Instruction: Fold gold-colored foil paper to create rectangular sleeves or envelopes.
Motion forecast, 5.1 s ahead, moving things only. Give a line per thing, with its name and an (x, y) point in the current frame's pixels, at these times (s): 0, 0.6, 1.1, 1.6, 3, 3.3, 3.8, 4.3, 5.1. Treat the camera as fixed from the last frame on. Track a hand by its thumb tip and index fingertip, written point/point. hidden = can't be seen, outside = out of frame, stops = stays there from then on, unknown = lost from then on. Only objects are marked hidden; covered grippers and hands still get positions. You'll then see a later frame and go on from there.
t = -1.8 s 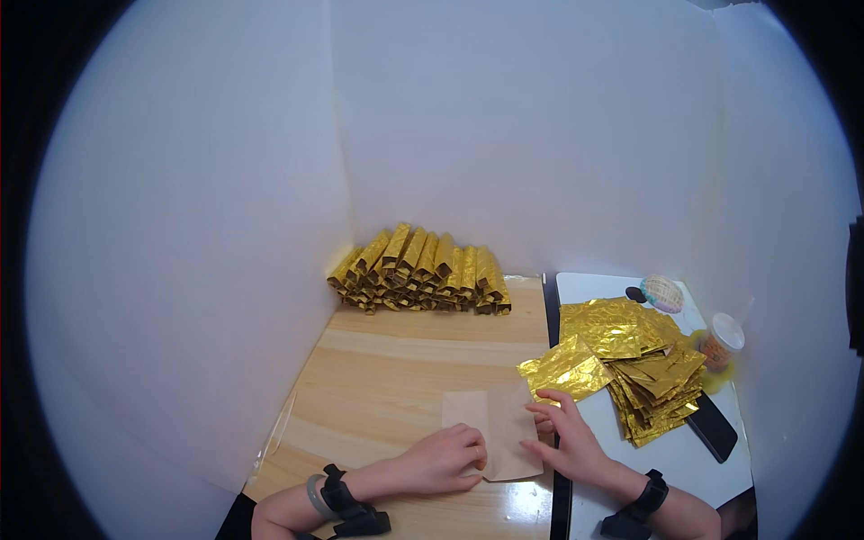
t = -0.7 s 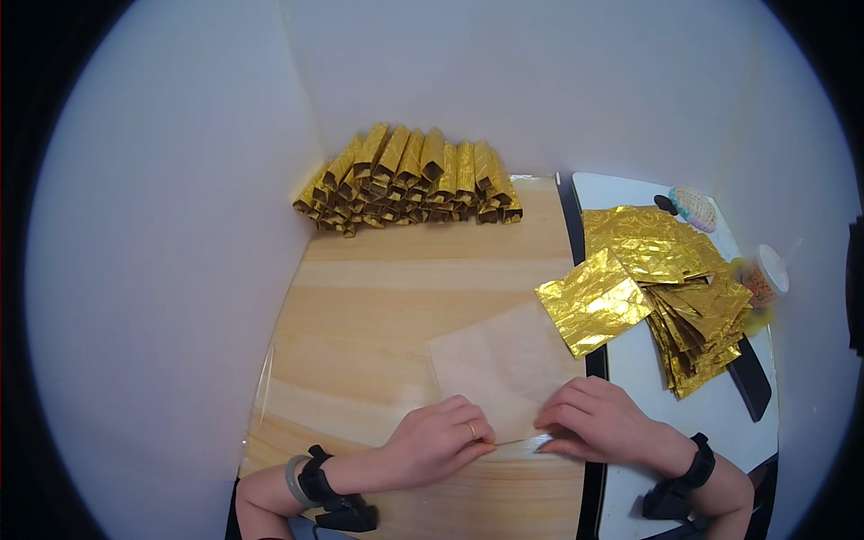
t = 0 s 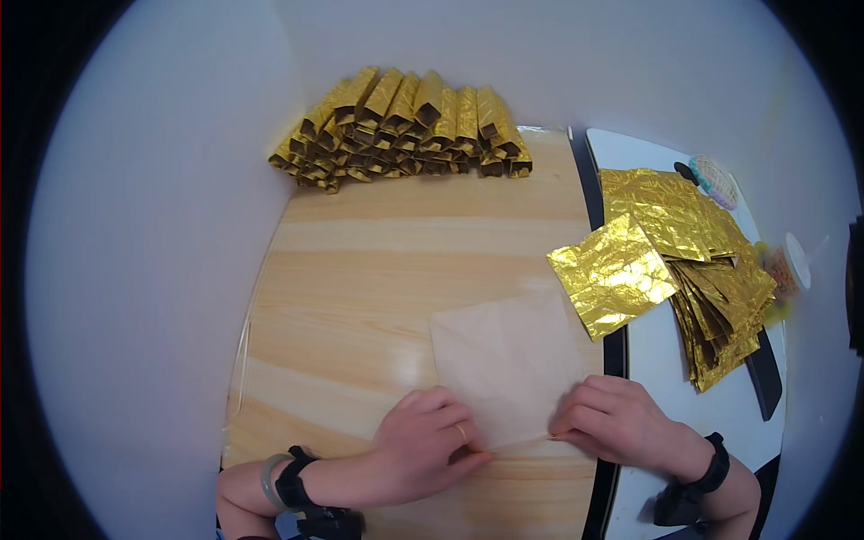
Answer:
gold foil sheet with tan paper backing: (508, 370) (509, 374) (512, 376) (496, 382) (514, 374) stops
left hand: (483, 455)/(472, 449) (481, 463)/(475, 455) (460, 450)/(477, 439) (468, 451)/(496, 418) (480, 460)/(481, 449) (477, 453)/(480, 442) (473, 455)/(475, 442) (467, 454)/(481, 437) (449, 463)/(519, 440)
right hand: (562, 436)/(565, 429) (558, 445)/(555, 433) (570, 446)/(561, 431) (569, 451)/(548, 432) (571, 434)/(570, 421) (556, 427)/(567, 412) (545, 428)/(568, 412) (549, 428)/(571, 413) (548, 438)/(571, 418)

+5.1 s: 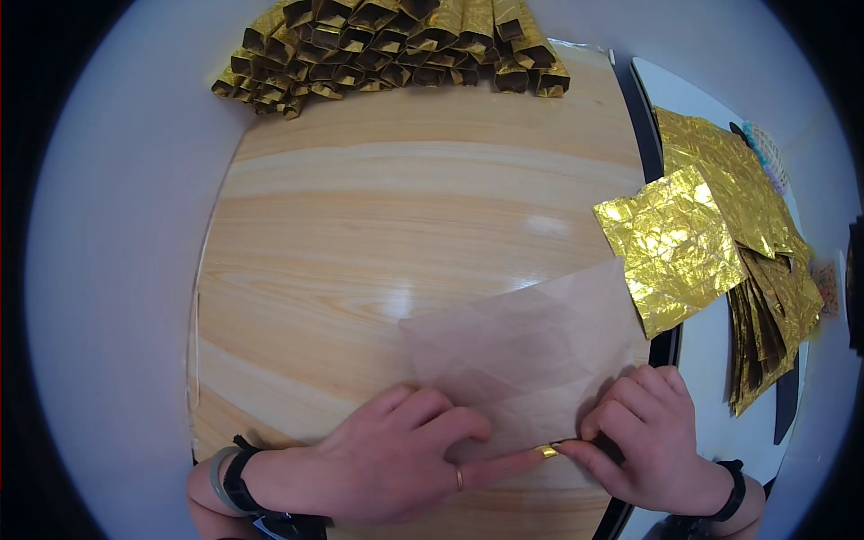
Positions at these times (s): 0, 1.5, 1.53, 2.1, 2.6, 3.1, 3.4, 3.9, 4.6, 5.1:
gold foil sheet with tan paper backing: (527, 370) (494, 359) (495, 360) (495, 363) (494, 359) (494, 356) (491, 354) (503, 356) (561, 437) (587, 421)
left hand: (437, 474)/(525, 458) (457, 479)/(508, 451) (456, 480)/(507, 453) (454, 486)/(510, 452) (458, 482)/(515, 443) (456, 487)/(507, 455) (451, 493)/(491, 474) (447, 493)/(453, 488) (530, 438)/(547, 432) (473, 408)/(487, 396)
right hand: (560, 453)/(593, 436) (548, 519)/(567, 413) (552, 514)/(578, 405) (544, 520)/(584, 405) (538, 522)/(570, 417) (553, 511)/(574, 398) (574, 488)/(612, 359) (600, 437)/(602, 400) (587, 450)/(597, 445) (667, 407)/(690, 397)

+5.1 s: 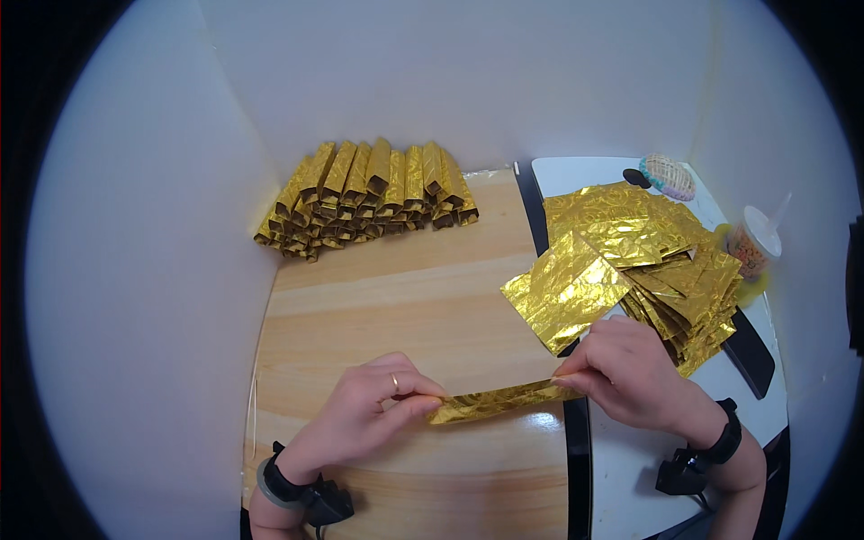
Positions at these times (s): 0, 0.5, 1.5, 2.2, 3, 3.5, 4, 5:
gold foil sheet with tan paper backing: (501, 401) (499, 398) (505, 392) (499, 400) (496, 401) (494, 400) (486, 401) (476, 395)
left hand: (434, 404)/(441, 397) (409, 385)/(425, 377) (438, 380)/(414, 307) (466, 470)/(461, 463) (467, 471)/(465, 456) (482, 473)/(470, 457) (458, 485)/(484, 470) (454, 470)/(502, 449)
right hand: (558, 384)/(575, 374) (576, 392)/(574, 375) (541, 467)/(524, 459) (528, 453)/(525, 443) (517, 452)/(527, 432) (520, 451)/(530, 428) (528, 439)/(533, 419) (542, 415)/(545, 401)

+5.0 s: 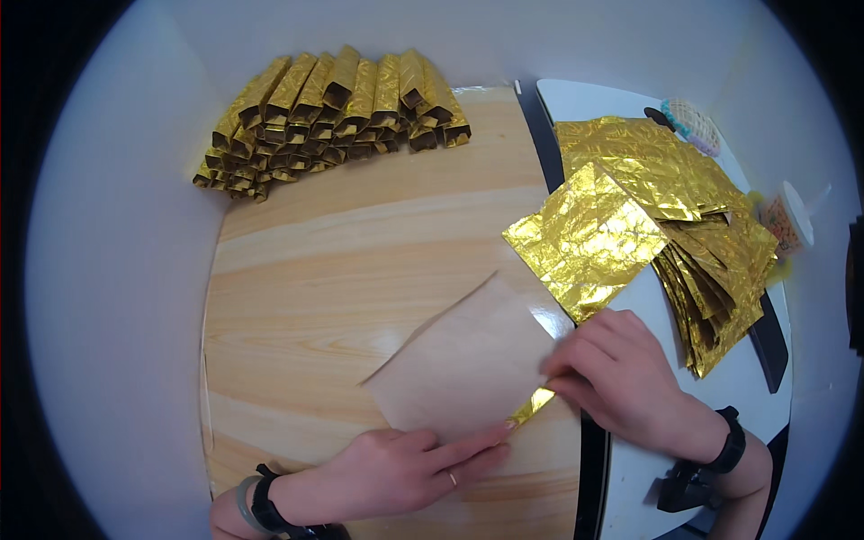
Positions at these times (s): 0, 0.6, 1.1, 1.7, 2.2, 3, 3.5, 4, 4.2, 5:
gold foil sheet with tan paper backing: (466, 373) (463, 369) (467, 371) (466, 371) (464, 381) (440, 365) (444, 366) (448, 367) (447, 365) (458, 355)
left hand: (439, 465)/(498, 442) (426, 470)/(487, 437) (426, 474)/(478, 444) (406, 493)/(425, 460) (430, 506)/(456, 464) (365, 436)/(369, 425) (418, 456)/(421, 439) (419, 450)/(417, 447) (417, 462)/(414, 455) (431, 451)/(435, 444)
right hand: (551, 403)/(556, 387) (547, 481)/(574, 371) (525, 510)/(536, 405) (534, 505)/(551, 393) (539, 474)/(573, 361) (538, 454)/(514, 437) (555, 449)/(532, 433) (555, 439)/(533, 425) (552, 433)/(532, 422) (548, 413)/(548, 404)

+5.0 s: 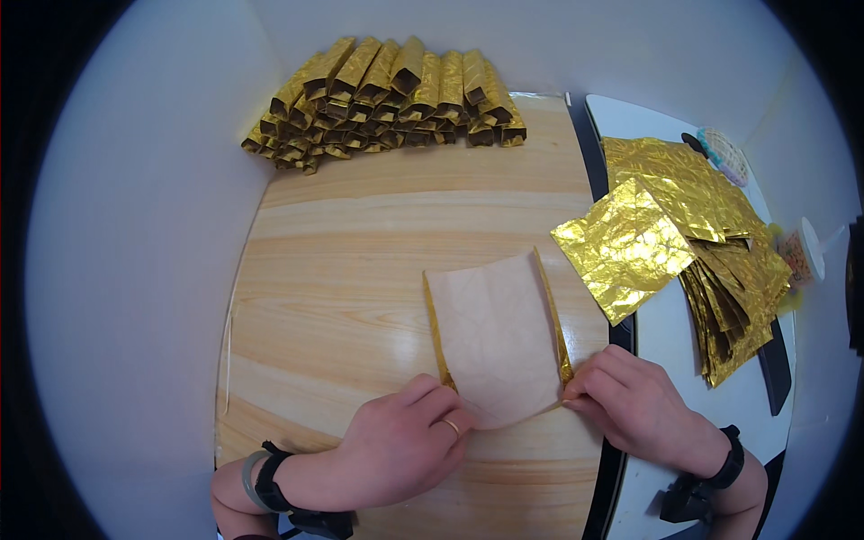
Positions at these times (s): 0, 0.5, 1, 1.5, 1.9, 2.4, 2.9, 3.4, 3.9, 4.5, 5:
gold foil sheet with tan paper backing: (497, 342) (486, 347) (484, 343) (482, 346) (480, 346) (479, 345) (482, 345) (480, 346) (487, 338) (508, 324) (518, 326)
left hand: (459, 434)/(465, 426) (461, 443)/(473, 434) (451, 448)/(496, 431) (448, 456)/(512, 428) (457, 454)/(516, 424) (452, 462)/(501, 430) (440, 487)/(465, 438) (438, 490)/(449, 454) (445, 463)/(470, 423) (441, 389)/(432, 339) (440, 376)/(430, 352)
right hand: (574, 405)/(576, 396) (575, 402)/(579, 387) (572, 398)/(579, 385) (576, 391)/(581, 378) (580, 427)/(560, 388) (582, 430)/(564, 386) (581, 436)/(557, 392) (590, 429)/(570, 376) (577, 433)/(558, 387) (526, 494)/(523, 410) (527, 503)/(524, 419)

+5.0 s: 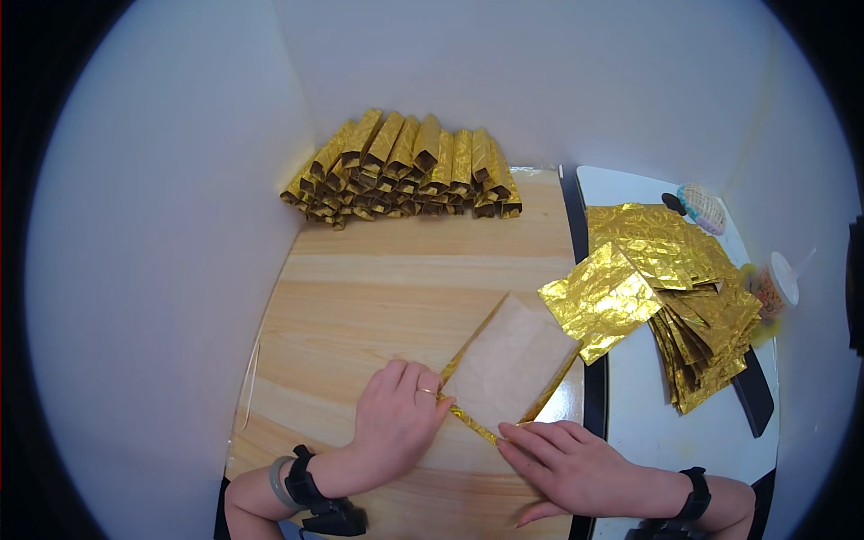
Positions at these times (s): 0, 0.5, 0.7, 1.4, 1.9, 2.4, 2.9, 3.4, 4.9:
gold foil sheet with tan paper backing: (509, 366) (520, 370) (523, 378) (543, 368) (516, 384) (516, 384) (507, 380) (492, 371) (501, 373)
left hand: (442, 407)/(436, 384) (467, 433)/(439, 381) (473, 432)/(444, 373) (472, 448)/(449, 380) (479, 446)/(451, 374) (481, 446)/(451, 374) (444, 413)/(438, 337) (493, 474)/(505, 462) (467, 449)/(477, 434)
right hand: (516, 517)/(513, 443) (510, 532)/(501, 448) (510, 532)/(498, 447) (452, 447)/(448, 362) (523, 427)/(528, 332) (538, 422)/(543, 325) (550, 439)/(561, 343) (531, 470)/(560, 382) (571, 428)/(562, 414)

